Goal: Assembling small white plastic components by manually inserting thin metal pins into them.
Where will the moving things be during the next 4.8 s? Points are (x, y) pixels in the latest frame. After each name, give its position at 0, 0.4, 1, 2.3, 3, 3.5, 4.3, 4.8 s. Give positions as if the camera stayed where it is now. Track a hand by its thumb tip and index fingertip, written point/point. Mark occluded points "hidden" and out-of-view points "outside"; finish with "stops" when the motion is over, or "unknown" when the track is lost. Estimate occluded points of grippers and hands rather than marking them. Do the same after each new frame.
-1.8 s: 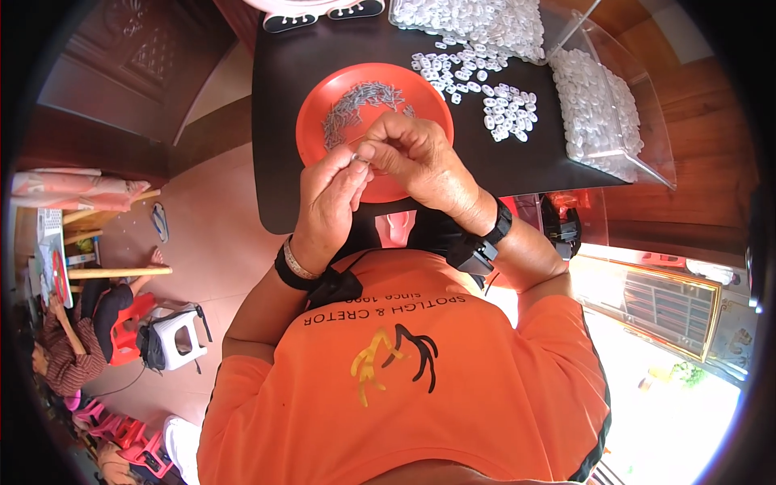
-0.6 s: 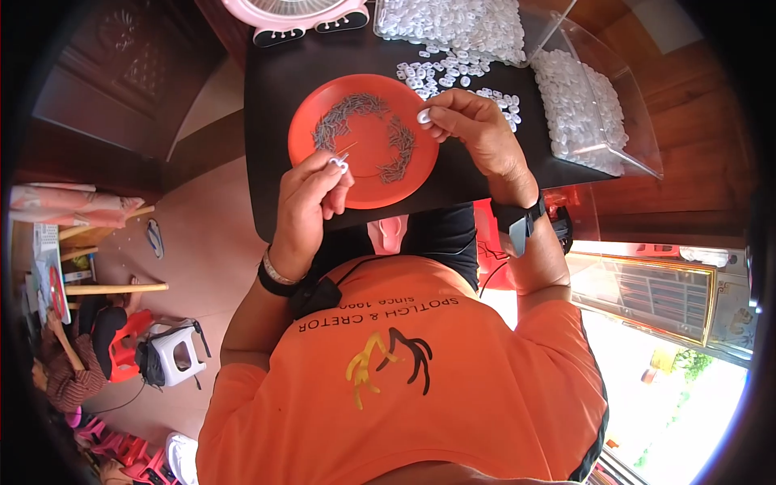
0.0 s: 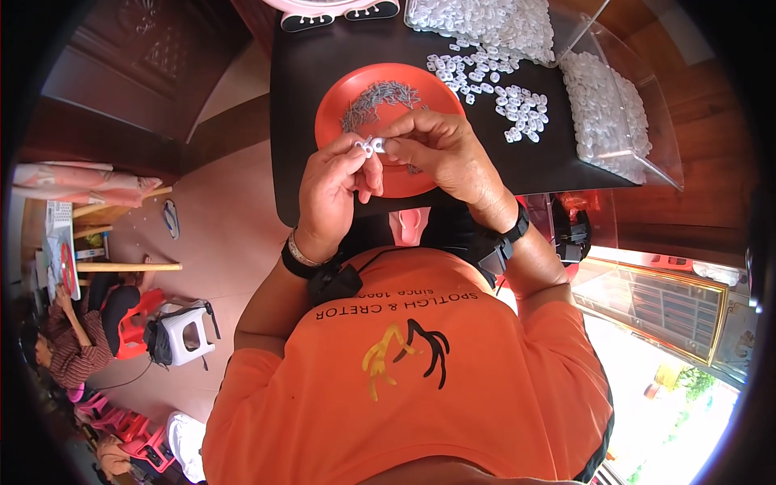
white plastic base piece: (365, 148) (368, 146) (369, 146) (372, 146) (387, 149) (387, 150) (387, 161) (385, 164)
white oval plastic cap: (378, 144) (385, 125) (380, 128) (377, 137) (386, 139) (386, 140) (387, 153) (385, 154)
left hand: (354, 147)/(371, 170) (367, 145)/(375, 169) (367, 147)/(375, 170) (367, 145)/(382, 162) (374, 144)/(393, 157) (371, 145)/(394, 155) (370, 146)/(380, 164) (368, 145)/(382, 153)
right hand: (390, 145)/(380, 140) (397, 123)/(387, 117) (391, 127)/(388, 124) (385, 149)/(380, 136) (390, 158)/(393, 133) (392, 161)/(391, 134) (387, 173)/(392, 142) (381, 178)/(386, 139)

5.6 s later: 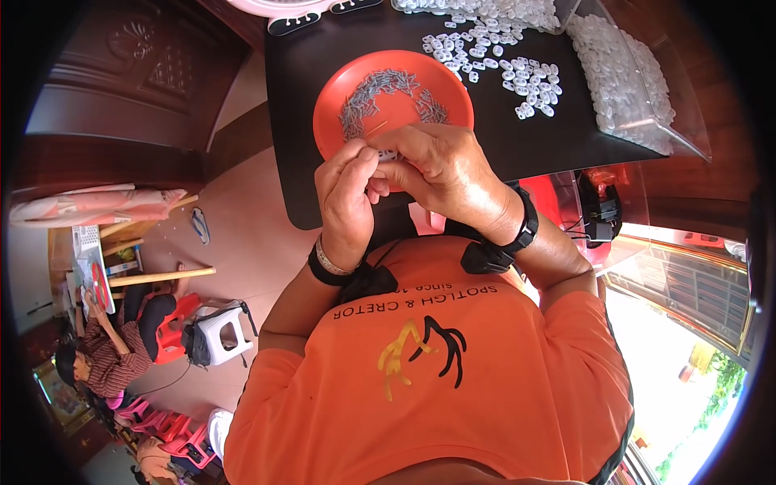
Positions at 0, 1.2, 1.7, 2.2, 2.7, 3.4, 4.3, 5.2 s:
white oval plastic cap: (387, 154) (379, 145) (359, 123) (372, 132) (375, 136) (380, 142) (387, 155) (393, 161)
left hand: (364, 148)/(383, 166) (370, 145)/(378, 162) (345, 122)/(364, 142) (354, 131)/(369, 144) (359, 135)/(371, 151) (367, 141)/(374, 160) (372, 150)/(374, 176) (374, 155)/(377, 180)
right hand: (381, 170)/(381, 147) (386, 166)/(393, 155) (387, 156)/(397, 159) (393, 159)/(397, 161) (392, 163)/(397, 163) (393, 163)/(395, 164) (387, 181)/(386, 153) (388, 184)/(391, 160)

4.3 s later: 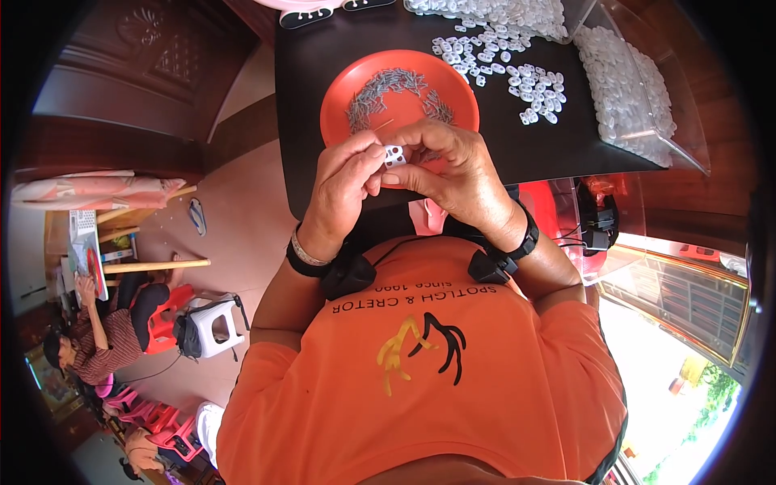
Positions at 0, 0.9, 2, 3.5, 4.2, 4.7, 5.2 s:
white plastic base piece: hidden hidden hidden (374, 135) (366, 143) (377, 145) (399, 153)
thin metal pin: hidden hidden hidden hidden hidden (416, 120) (405, 145)
left hand: (379, 145)/(379, 172) (381, 151)/(382, 176) (374, 153)/(381, 177) (370, 132)/(378, 148) (362, 144)/(367, 158) (373, 145)/(377, 160) (390, 153)/(395, 162)
right hand: (392, 177)/(392, 149) (393, 179)/(398, 156) (560, 56)/(559, 49) (399, 124)/(392, 122) (433, 120)/(428, 112) (429, 120)/(427, 113) (412, 150)/(406, 145)

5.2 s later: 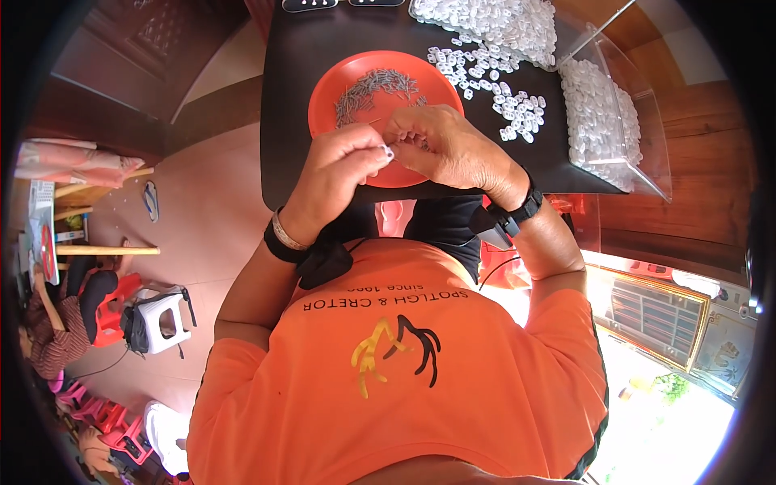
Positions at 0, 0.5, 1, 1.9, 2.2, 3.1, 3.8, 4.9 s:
white plastic base piece: (387, 152) (375, 142) (379, 150) (383, 149) (384, 151) (371, 148) (386, 137) (381, 147)
white oval plastic cap: hidden hidden hidden hidden hidden (507, 126) (412, 117) (383, 137)
left hand: (378, 151)/(380, 161) (366, 139)/(376, 152) (375, 150)/(369, 164) (381, 151)/(376, 163) (385, 153)/(374, 167) (369, 147)/(366, 163) (386, 136)/(383, 154) (372, 129)/(380, 151)
right hand: (399, 150)/(394, 145) (388, 155)/(383, 147) (393, 140)/(396, 146) (391, 143)/(394, 144) (392, 147)/(398, 148) (507, 129)/(511, 124) (424, 116)/(415, 107) (385, 154)/(386, 130)

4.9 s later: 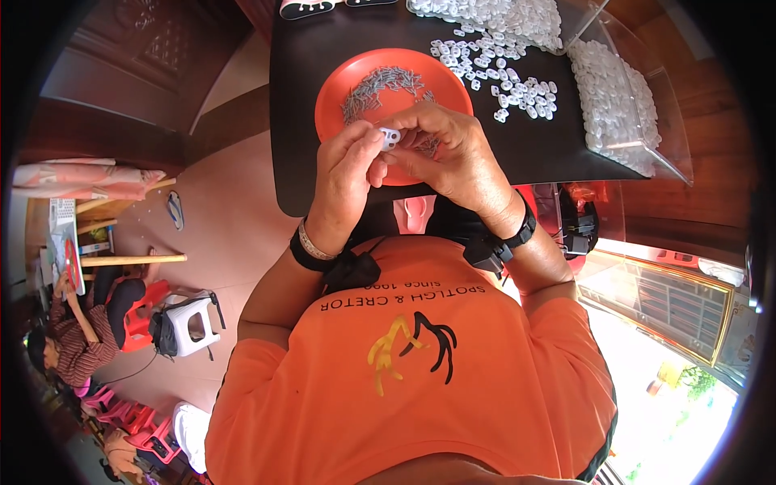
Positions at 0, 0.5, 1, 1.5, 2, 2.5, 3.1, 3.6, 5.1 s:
white plastic base piece: (388, 145) (386, 146) (387, 148) (392, 142) (491, 92) hidden hidden hidden hidden
white oval plastic cap: (389, 136) (386, 138) (387, 144) (392, 137) (492, 89) hidden hidden hidden hidden
left hand: (377, 128)/(388, 150) (370, 129)/(385, 145) (366, 134)/(385, 151) (374, 127)/(387, 148) (367, 136)/(382, 154) (371, 138)/(384, 156) (376, 144)/(388, 162) unknown
right hand: (393, 152)/(392, 129) (383, 159)/(383, 127) (383, 158)/(383, 135) (384, 159)/(390, 129) (488, 104)/(502, 79) (580, 86)/(578, 78) (526, 95)/(532, 93) (520, 99)/(522, 93) (414, 118)/(412, 116)

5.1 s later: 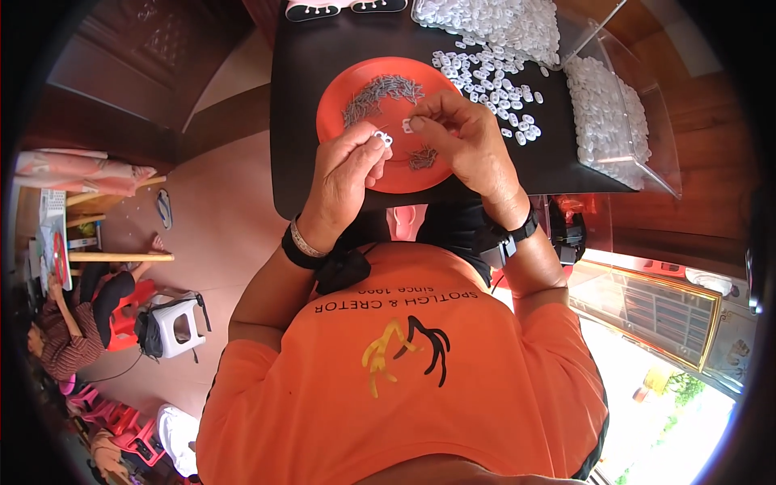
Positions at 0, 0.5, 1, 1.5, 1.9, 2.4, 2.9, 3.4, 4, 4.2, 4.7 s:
white plastic base piece: (382, 138) (382, 141) (354, 130) (357, 139) (380, 145) (385, 138) (385, 134) (384, 143) (376, 141) (364, 142) (369, 144)
white two-hole plastic piece: (407, 125) (392, 134) (375, 144) stops
thin metal pin: hidden hidden hidden hidden hidden hidden (390, 127) (385, 130) (379, 134) stops
left hand: (382, 135)/(386, 159) (383, 143)/(384, 164) (354, 128)/(361, 148) (355, 139)/(361, 158) (378, 145)/(383, 163) (387, 137)/(391, 154) (385, 135)/(390, 155) (385, 144)/(387, 163) (374, 142)/(379, 160) (362, 139)/(367, 159) (367, 141)/(374, 160)
right hand: (415, 127)/(412, 125) (394, 143)/(398, 144) (419, 130)/(419, 123) (408, 148)/(414, 144) (404, 117)/(400, 116) (401, 109)/(405, 116) (398, 113)/(396, 129) (388, 128)/(392, 142) (446, 106)/(440, 108) (522, 89)/(521, 88) (513, 106)/(521, 101)

